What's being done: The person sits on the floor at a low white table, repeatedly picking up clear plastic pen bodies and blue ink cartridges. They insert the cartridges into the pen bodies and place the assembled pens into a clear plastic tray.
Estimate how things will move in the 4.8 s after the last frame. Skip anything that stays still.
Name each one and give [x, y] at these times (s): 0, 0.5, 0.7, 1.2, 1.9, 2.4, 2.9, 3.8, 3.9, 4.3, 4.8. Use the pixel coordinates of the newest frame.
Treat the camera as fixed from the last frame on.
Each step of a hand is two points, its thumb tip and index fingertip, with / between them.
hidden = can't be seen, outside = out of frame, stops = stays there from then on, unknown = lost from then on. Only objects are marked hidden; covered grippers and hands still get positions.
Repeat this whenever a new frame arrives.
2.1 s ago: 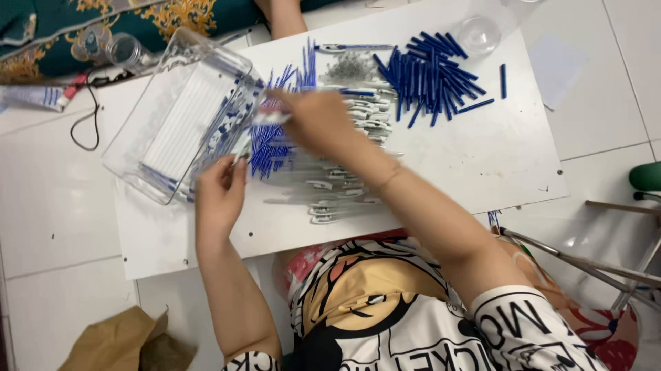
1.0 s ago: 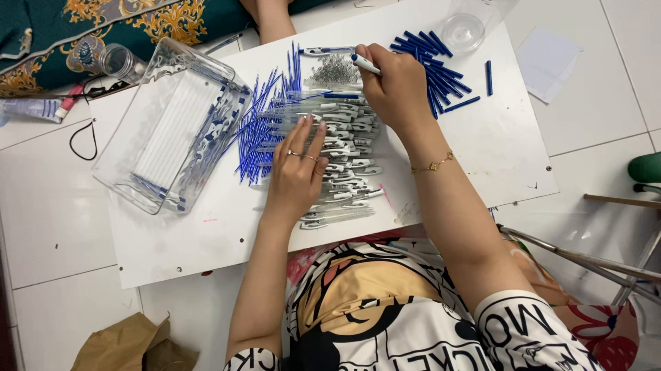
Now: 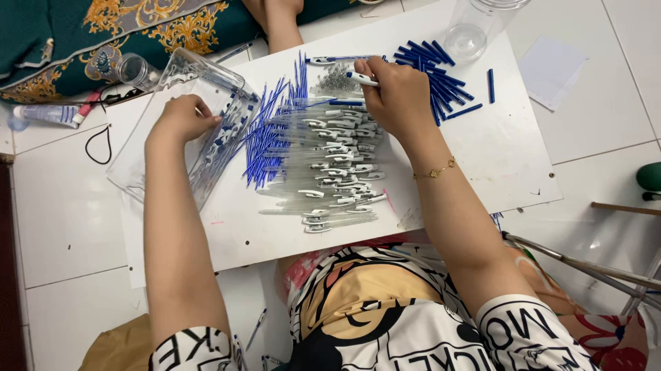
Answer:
blue and white pen: [366, 79] [391, 75] [402, 77] [356, 112] [344, 139] [351, 140] [353, 144] [380, 76] [383, 67] [373, 102] [357, 118]
clear pen with white clip: [221, 116] [173, 74] [258, 89] [298, 100] [301, 97] [289, 109] [291, 112] [337, 126] [336, 121] [311, 109] [306, 102]
left hand: [221, 118]/[209, 119] [168, 87]/[166, 83] [258, 93]/[274, 91] [295, 107]/[308, 104] [295, 105]/[311, 108] [286, 114]/[303, 117] [289, 118]/[306, 121] [327, 132]/[346, 139] [327, 130]/[343, 138] [308, 116]/[320, 119] [310, 115]/[321, 113]
right hand: [365, 70]/[370, 82] [376, 58]/[355, 88] [409, 48]/[339, 96] [312, 107]/[311, 100] [311, 116]/[317, 116] [308, 126]/[315, 126] [307, 131]/[313, 129] [353, 77]/[385, 102] [362, 61]/[374, 102] [334, 94]/[336, 93] [313, 104]/[322, 106]

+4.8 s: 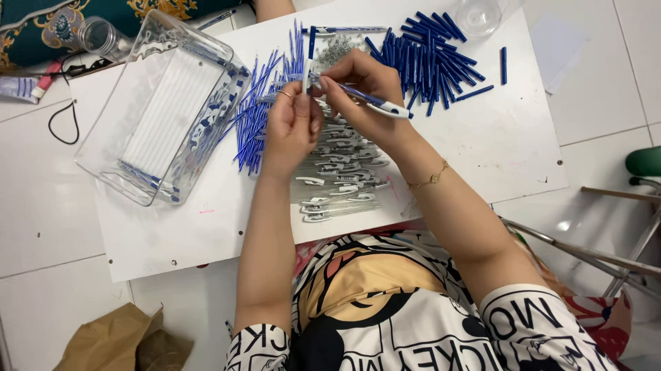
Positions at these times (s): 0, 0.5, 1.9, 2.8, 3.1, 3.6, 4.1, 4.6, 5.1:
blue and white pen: [367, 99] [343, 133] [390, 47] [411, 60] [365, 98] [354, 108] [359, 110] [374, 58] [385, 49]
clear pen with white clip: [307, 78] [308, 76] [322, 88] [316, 84] [307, 80] [303, 77] [303, 79] [324, 86] [332, 89]
left hand: [311, 95]/[322, 92] [310, 98]/[304, 80] [328, 104]/[335, 89] [318, 99]/[328, 96] [309, 91]/[323, 93] [306, 93]/[315, 87] [309, 99]/[309, 87] [326, 101]/[334, 89] [334, 106]/[340, 95]
right hand: [317, 82]/[327, 84] [316, 90]/[320, 95] [362, 46]/[339, 64] [413, 29]/[354, 62] [324, 86]/[328, 83] [314, 89]/[315, 82] [323, 87]/[324, 90] [333, 63]/[334, 74] [344, 56]/[340, 68]

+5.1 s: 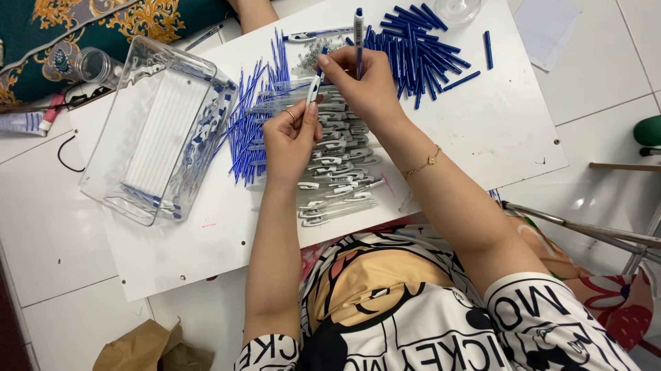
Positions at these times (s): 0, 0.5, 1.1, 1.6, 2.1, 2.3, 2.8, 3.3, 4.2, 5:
blue and white pen: [358, 44] [369, 52] [336, 92] [327, 111] [331, 96] [325, 106] [315, 139] [348, 50] [342, 46] [380, 21]
clear pen with white clip: [313, 91] [299, 93] [286, 90] [279, 86] [284, 90] [282, 89] [280, 87] [311, 94] [317, 72] [300, 52]
left hand: [316, 107]/[322, 96] [302, 105]/[311, 97] [289, 100]/[301, 97] [284, 100]/[294, 99] [288, 101]/[299, 98] [286, 99]/[296, 98] [280, 104]/[280, 95] [314, 110]/[321, 102] [293, 73]/[304, 68] [313, 64]/[296, 35]
right hand: [318, 57]/[317, 69] [345, 43]/[326, 72] [303, 86]/[306, 92] [296, 97]/[299, 100] [301, 87]/[305, 94] [295, 95]/[301, 98] [292, 108]/[299, 112] [310, 65]/[325, 83] [328, 52]/[328, 86] [370, 26]/[382, 43]

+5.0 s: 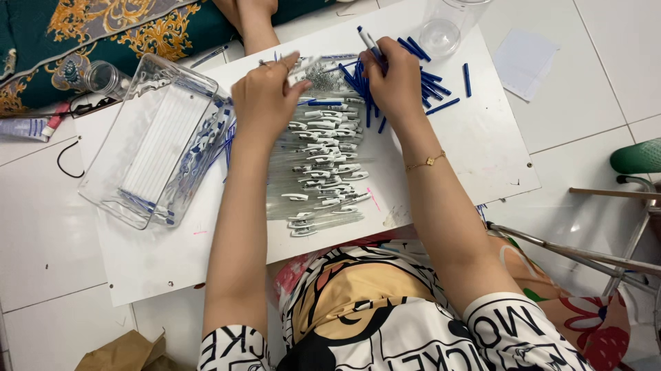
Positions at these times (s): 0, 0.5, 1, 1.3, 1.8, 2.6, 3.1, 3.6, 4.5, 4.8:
blue and white pen: [373, 48] [396, 35] [334, 94] [229, 150] [320, 72] [349, 72] [346, 77] [344, 78] [341, 86] [340, 89]
clear pen with white clip: [299, 72] [317, 69] [225, 136] [232, 189] [268, 177] hidden hidden hidden hidden hidden
clear pen with white clip: hidden hidden hidden hidden hidden hidden hidden [195, 124] [171, 124] [166, 96]
left hand: [311, 84]/[297, 57] [313, 75]/[313, 68] [224, 149]/[236, 155] [233, 198]/[237, 193] [265, 184]/[267, 168] [299, 172]/[296, 150] [195, 134]/[186, 129] [202, 134]/[172, 143] [191, 113]/[177, 148] [177, 95]/[167, 117]
right hand: [364, 52]/[374, 68] [387, 42]/[387, 50] [319, 96]/[329, 94] [249, 128]/[238, 130] [316, 75]/[307, 69] [345, 75]/[342, 74] [341, 77]/[347, 78] [347, 82]/[343, 73] [343, 93]/[343, 82] [347, 97]/[342, 84]

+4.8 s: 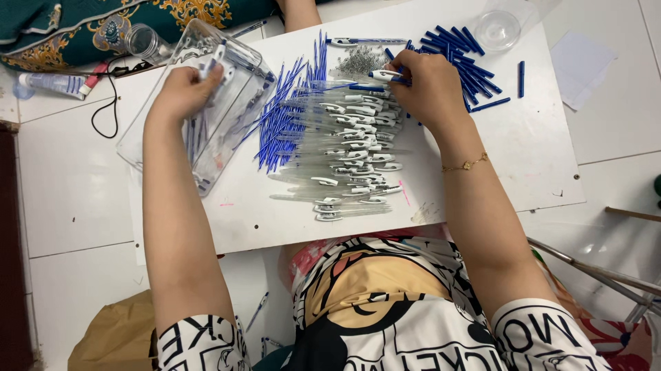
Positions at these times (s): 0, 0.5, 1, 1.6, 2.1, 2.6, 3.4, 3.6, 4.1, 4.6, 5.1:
blue and white pen: [389, 76] [388, 79] [427, 64] [384, 94] [386, 94] [375, 106] [384, 75] [392, 73] [409, 68] [391, 93] [369, 133]
clear pen with white clip: [212, 65] [209, 73] [263, 60] [324, 81] [321, 78] [313, 77] [355, 113] [365, 113] [331, 85] [336, 86] [335, 81]
left hand: [222, 65]/[209, 87] [203, 75]/[208, 84] [272, 66]/[282, 61] [316, 88]/[337, 97] [314, 89]/[330, 106] [313, 92]/[326, 105] [348, 110]/[360, 121] [354, 115]/[368, 126] [326, 93]/[335, 101] [329, 93]/[339, 105] [328, 92]/[344, 101]
right hand: [396, 85]/[393, 71] [396, 85]/[392, 74] [445, 32]/[387, 72] [348, 89]/[347, 84] [352, 90]/[350, 88] [344, 98]/[346, 94] [362, 81]/[368, 99] [371, 78]/[378, 100] [429, 30]/[365, 76] [356, 83]/[351, 82] [343, 95]/[346, 96]

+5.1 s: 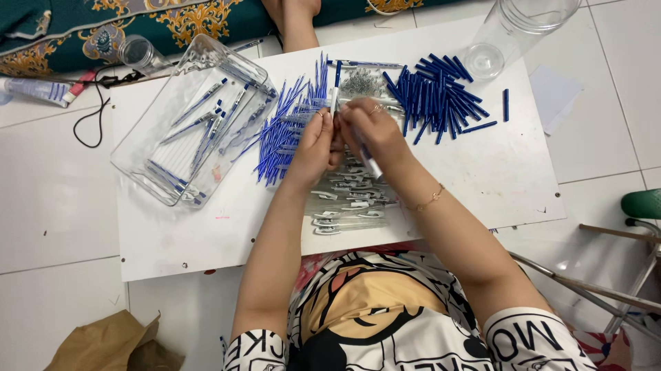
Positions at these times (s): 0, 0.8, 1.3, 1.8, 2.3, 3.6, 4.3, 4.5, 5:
blue and white pen: [365, 153] [443, 65] [392, 78] [404, 69] [410, 73] [311, 162] [407, 74] [407, 74] [404, 92]
clear pen with white clip: [334, 103] [349, 120] [332, 80] [336, 88] [330, 81] [253, 172] [335, 148] hidden hidden
left hand: [327, 113]/[342, 121] [344, 128]/[348, 143] [329, 101]/[336, 101] [325, 88]/[322, 90] [320, 89]/[320, 86] [255, 176]/[251, 172] [345, 172]/[350, 141] [241, 103]/[239, 101] [188, 105]/[185, 113]
right hand: [341, 116]/[345, 118] [429, 55]/[421, 81] [377, 79]/[366, 90] [392, 84]/[387, 91] [407, 77]/[425, 96] [304, 170]/[277, 141] [393, 70]/[385, 80] [393, 71]/[385, 81] [385, 79]/[382, 114]

